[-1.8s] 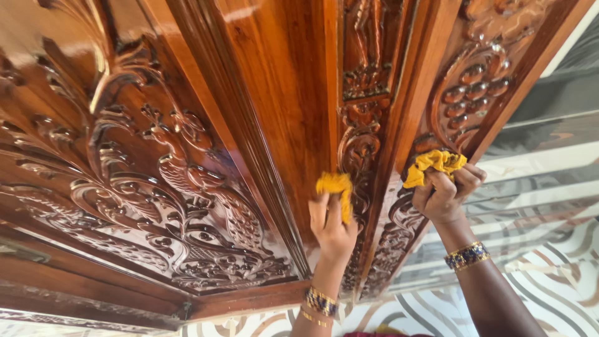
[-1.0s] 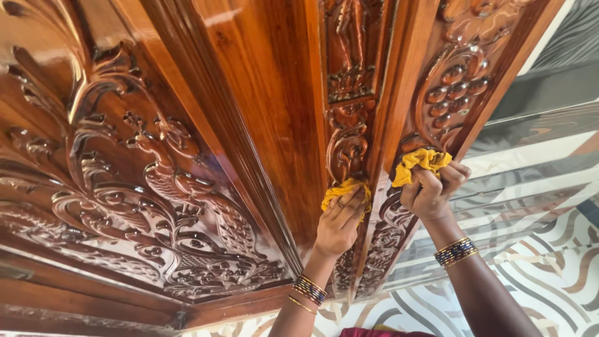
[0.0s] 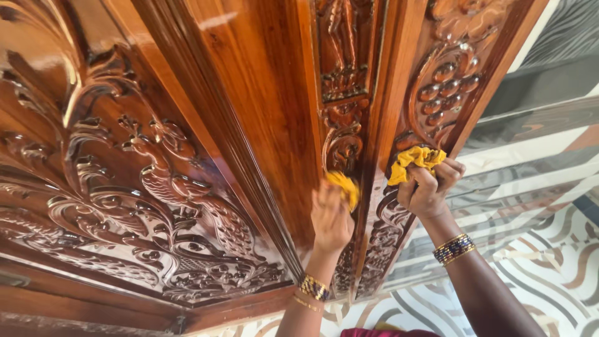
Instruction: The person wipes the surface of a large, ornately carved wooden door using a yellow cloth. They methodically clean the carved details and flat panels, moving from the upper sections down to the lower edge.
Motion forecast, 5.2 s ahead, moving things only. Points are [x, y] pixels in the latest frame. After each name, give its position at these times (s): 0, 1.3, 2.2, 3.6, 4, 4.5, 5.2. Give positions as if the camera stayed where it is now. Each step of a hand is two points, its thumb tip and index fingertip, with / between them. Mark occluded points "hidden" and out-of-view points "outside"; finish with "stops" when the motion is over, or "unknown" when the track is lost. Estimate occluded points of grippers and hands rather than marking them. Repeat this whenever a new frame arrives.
yellow cloth: [343, 188] [356, 204] [344, 188] [342, 215] [333, 206] [335, 207] [341, 210]
left hand: [346, 201]/[347, 189] [353, 210]/[356, 205] [348, 205]/[343, 196] [341, 227]/[338, 214] [338, 218]/[332, 208] [339, 210]/[335, 208] [343, 220]/[340, 212]

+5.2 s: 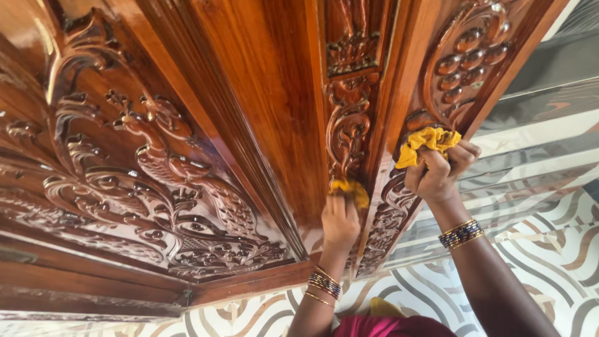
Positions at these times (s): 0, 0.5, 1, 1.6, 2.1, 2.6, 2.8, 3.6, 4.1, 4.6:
yellow cloth: [349, 192] [354, 210] [357, 201] [359, 186] [359, 207] [363, 190] [363, 193] [360, 178] [360, 224] [360, 197]
yellow cloth: [427, 144] [425, 144] [427, 145] [426, 145] [423, 145] [422, 154] [425, 153] [421, 154] stops
left hand: [351, 202]/[349, 193] [368, 217]/[356, 205] [363, 217]/[363, 205] [364, 201]/[361, 180] [360, 214]/[359, 200] [363, 188]/[360, 172] [364, 196]/[359, 181] [362, 180]/[355, 165] [361, 219]/[357, 214] [363, 196]/[357, 184]
right hand: [418, 154]/[424, 150] [417, 153]/[423, 151] [420, 156]/[426, 151] [418, 157]/[424, 153] [411, 156]/[421, 151] [414, 163]/[421, 160] [415, 162]/[423, 160] [414, 164]/[420, 161] stops

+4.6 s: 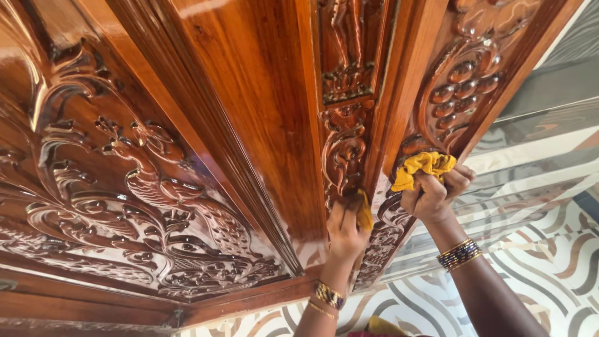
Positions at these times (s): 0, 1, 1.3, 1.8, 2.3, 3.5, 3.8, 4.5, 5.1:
yellow cloth: [362, 210] [358, 219] [361, 225] [360, 215] [335, 200] [336, 206] [336, 211] [338, 223] [351, 217]
left hand: [366, 208]/[359, 196] [363, 217]/[357, 211] [366, 229]/[363, 216] [366, 224]/[361, 212] [333, 207]/[323, 197] [333, 205]/[316, 199] [333, 202]/[323, 195] [341, 216]/[325, 213] [365, 221]/[357, 215]

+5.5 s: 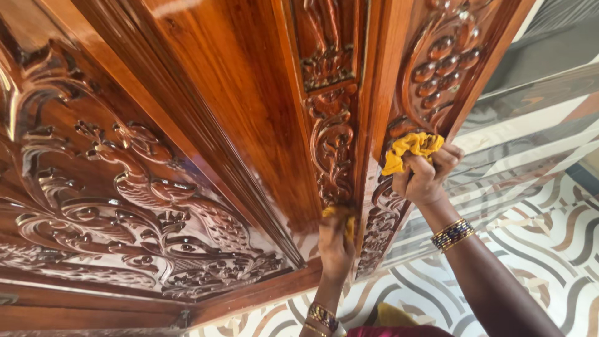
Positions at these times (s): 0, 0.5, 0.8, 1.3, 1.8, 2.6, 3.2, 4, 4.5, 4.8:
yellow cloth: [343, 218] [350, 206] [353, 195] [349, 214] [349, 212] [321, 228] [285, 226] [316, 219] [328, 229] [318, 229]
yellow cloth: [412, 150] [418, 151] [415, 148] [415, 147] [412, 148] [349, 237] [345, 184] [346, 193] [352, 236] [387, 226]
left hand: [346, 233]/[345, 224] [360, 215]/[355, 208] [361, 202]/[349, 193] [353, 213]/[347, 204] [355, 219]/[346, 212] [352, 249]/[334, 225] [298, 228]/[299, 237] [308, 205]/[310, 202] [336, 219]/[344, 217] [319, 213]/[321, 213]
right hand: [401, 161]/[410, 158] [404, 162]/[416, 157] [400, 163]/[412, 155] [401, 160]/[412, 153] [398, 159]/[410, 156] [357, 257]/[360, 228] [339, 197]/[341, 181] [337, 209]/[334, 194] [355, 241]/[349, 217] [380, 220]/[386, 212]

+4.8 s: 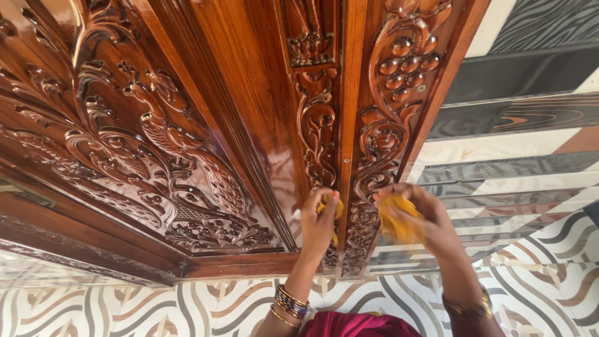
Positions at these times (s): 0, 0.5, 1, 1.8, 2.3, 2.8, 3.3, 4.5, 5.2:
yellow cloth: [330, 211] [336, 154] [345, 161] [340, 156] [345, 163] [344, 162] [344, 161] [338, 172] [338, 168]
yellow cloth: [399, 217] [380, 160] [382, 174] [418, 160] [418, 162] [462, 82] [466, 57] [374, 105] [381, 141]
left hand: [335, 196]/[337, 198] [355, 151]/[336, 138] [359, 152]/[341, 134] [353, 156]/[337, 141] [357, 159]/[342, 144] [357, 158]/[340, 142] [357, 159]/[341, 144] [354, 178]/[335, 157] [347, 179]/[345, 158]
right hand: [394, 210]/[401, 204] [380, 174]/[381, 157] [380, 190]/[381, 176] [423, 178]/[426, 166] [410, 173]/[424, 162] [448, 99]/[460, 79] [455, 92]/[470, 67] [357, 127]/[357, 106] [370, 160]/[371, 142]

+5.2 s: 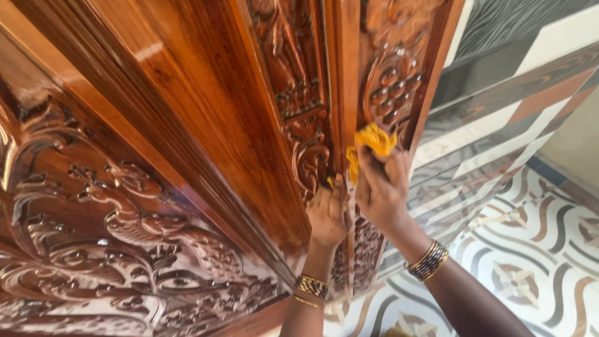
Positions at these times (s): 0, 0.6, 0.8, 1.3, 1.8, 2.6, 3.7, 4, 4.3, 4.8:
yellow cloth: [332, 183] [338, 196] [341, 201] [341, 199] [341, 196] [346, 198] stops
yellow cloth: [372, 144] [377, 178] [379, 187] [384, 180] [365, 193] [369, 202] [391, 208] [388, 193] [381, 223] [371, 210]
left hand: [344, 190]/[336, 171] [351, 197]/[335, 178] [355, 199]/[337, 180] [354, 200]/[337, 179] [348, 203]/[336, 169] [358, 191]/[337, 180] stops
right hand: [366, 165]/[364, 148] [384, 192]/[384, 170] [377, 209]/[381, 186] [376, 194]/[376, 179] [375, 203]/[375, 184] [372, 209]/[380, 186] [404, 209]/[405, 190] [387, 197]/[393, 182] [376, 235]/[375, 226] [367, 215]/[372, 198]

